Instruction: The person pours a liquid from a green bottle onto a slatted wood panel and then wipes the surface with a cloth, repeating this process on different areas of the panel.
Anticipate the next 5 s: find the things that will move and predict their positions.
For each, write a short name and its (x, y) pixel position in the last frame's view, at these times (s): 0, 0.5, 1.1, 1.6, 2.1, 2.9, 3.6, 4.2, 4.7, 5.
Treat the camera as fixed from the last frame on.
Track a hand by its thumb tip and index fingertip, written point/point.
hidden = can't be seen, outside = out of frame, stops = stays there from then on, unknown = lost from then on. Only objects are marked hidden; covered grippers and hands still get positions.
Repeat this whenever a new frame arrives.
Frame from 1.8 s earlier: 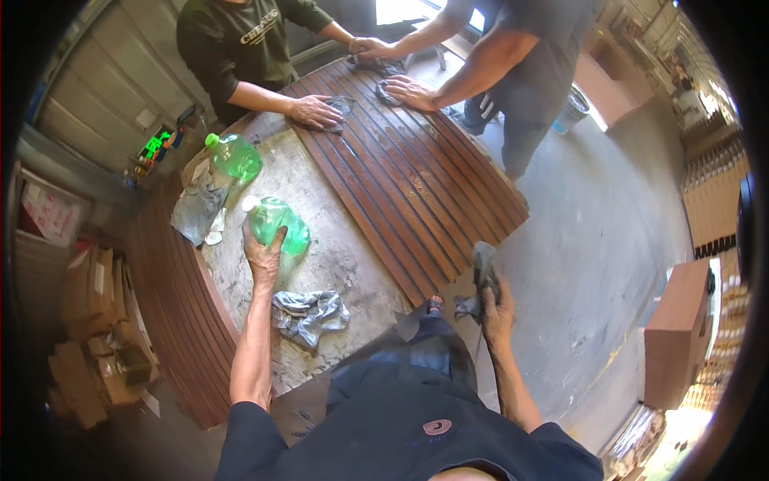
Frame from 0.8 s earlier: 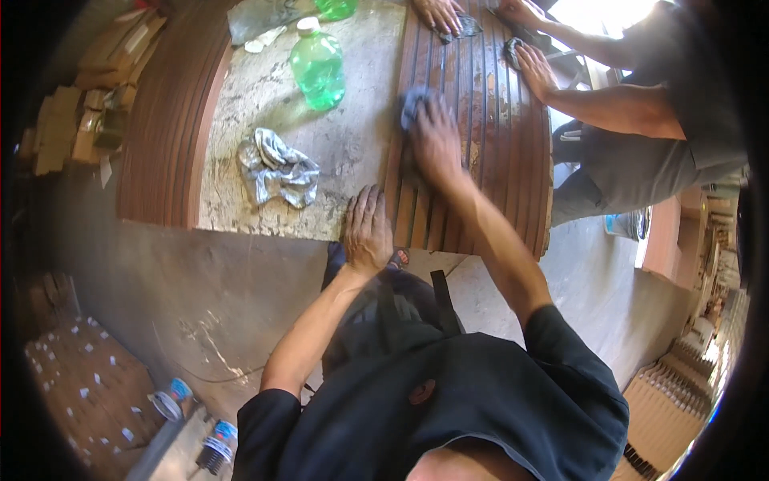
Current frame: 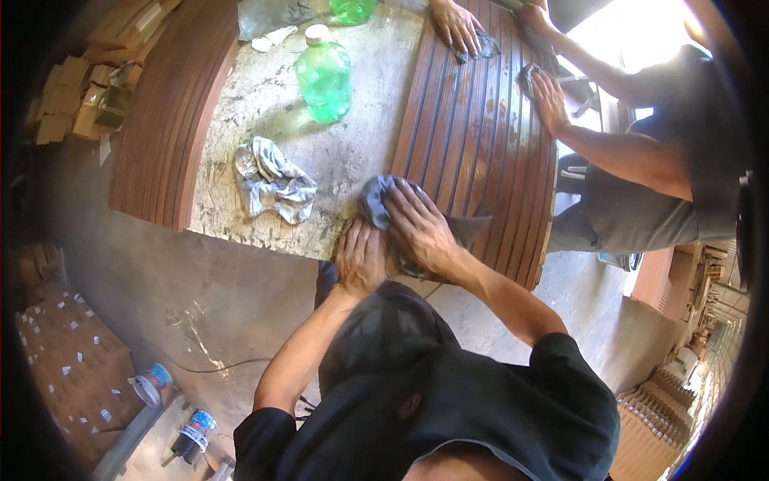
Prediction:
dark blue-grey wiping cloth: (387, 209) (441, 214) (492, 197) (515, 229) (500, 261) (540, 203) (461, 260) (505, 190) (422, 220) (450, 135)
left hand: (377, 242)/(375, 214) (374, 243)/(376, 217) (367, 245)/(371, 216) (363, 241)/(366, 214) (362, 234)/(365, 208) (368, 230)/(370, 205) (369, 236)/(372, 211) (366, 243)/(369, 215) (366, 242)/(369, 215) (386, 235)/(386, 208)
right hand: (405, 208)/(391, 186) (450, 217)/(448, 189) (499, 196)/(511, 175) (517, 231)/(532, 216) (497, 263)/(516, 249) (521, 217)/(537, 203) (466, 266)/(477, 241) (514, 186)/(529, 169) (429, 235)/(434, 208) (445, 147)/(453, 122)

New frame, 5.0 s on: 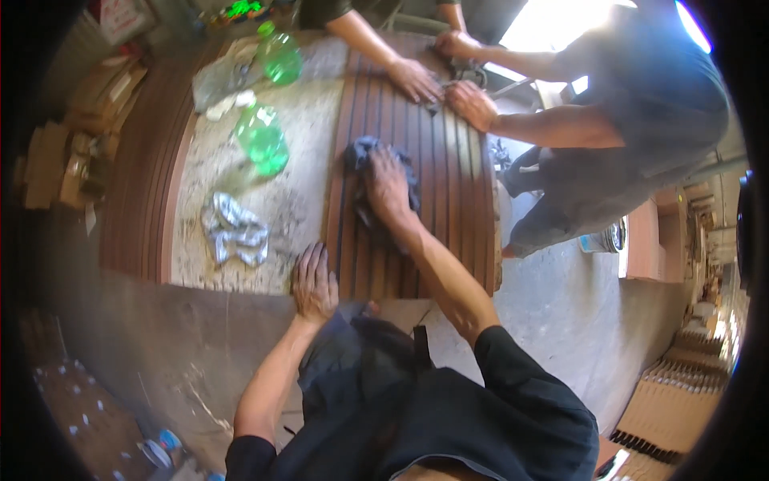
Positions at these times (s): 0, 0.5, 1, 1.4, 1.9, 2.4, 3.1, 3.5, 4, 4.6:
dark blue-grey wiping cloth: (367, 171) (345, 234) (330, 292) (331, 292) (334, 214) (336, 238) (354, 270) (382, 252) (405, 289) (408, 274)
left hand: (327, 273)/(321, 249) (328, 299)/(324, 270) (328, 295)/(311, 266) (329, 288)/(308, 258) (335, 294)/(314, 262) (330, 298)/(316, 265) (344, 191)/(347, 163) stops
right hand: (365, 183)/(366, 158) (351, 244)/(340, 235) (345, 282)/(331, 280) (342, 284)/(335, 281) (335, 204)/(336, 198) (340, 245)/(345, 241) (355, 278)/(361, 270) (381, 265)/(388, 260) (405, 294)/(410, 287) (411, 277)/(415, 269)

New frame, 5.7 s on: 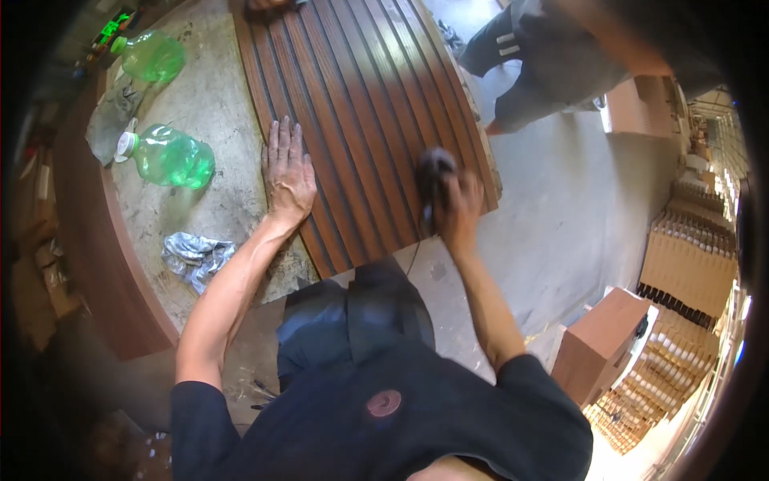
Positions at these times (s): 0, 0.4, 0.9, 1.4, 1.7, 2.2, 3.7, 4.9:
dark blue-grey wiping cloth: (433, 178) (404, 119) (410, 82) (418, 88) (433, 173) (460, 175) (417, 81) (460, 177)
left hand: (304, 153)/(296, 119) (302, 161)/(294, 126) (312, 154)/(303, 120) (311, 153)/(303, 117) (297, 167)/(285, 133) (296, 167)/(286, 133) (303, 162)/(292, 125) (297, 157)/(291, 121)
right hand: (437, 180)/(440, 171) (413, 134)/(416, 117) (416, 86)/(418, 68) (422, 94)/(426, 81) (438, 168)/(441, 153) (458, 168)/(461, 154) (424, 78)/(422, 67) (462, 183)/(467, 173)

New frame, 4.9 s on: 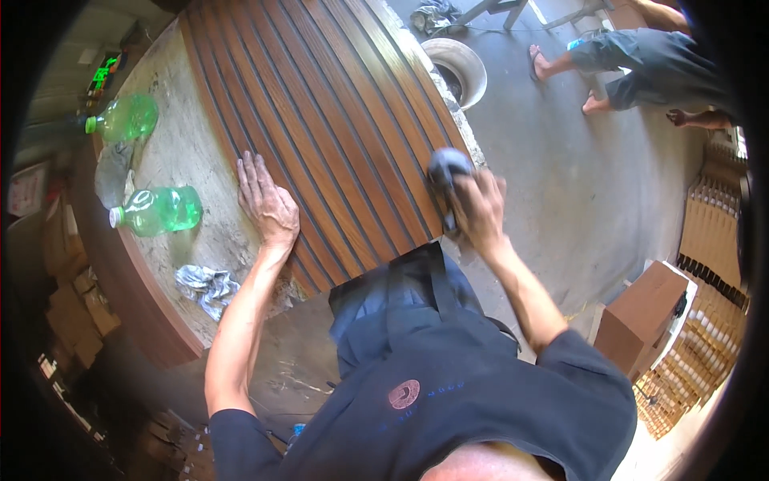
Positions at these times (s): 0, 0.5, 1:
dark blue-grey wiping cloth: (447, 177) (419, 124) (463, 290)
right hand: (450, 183)/(453, 172) (426, 135)/(426, 122) (474, 290)/(478, 283)

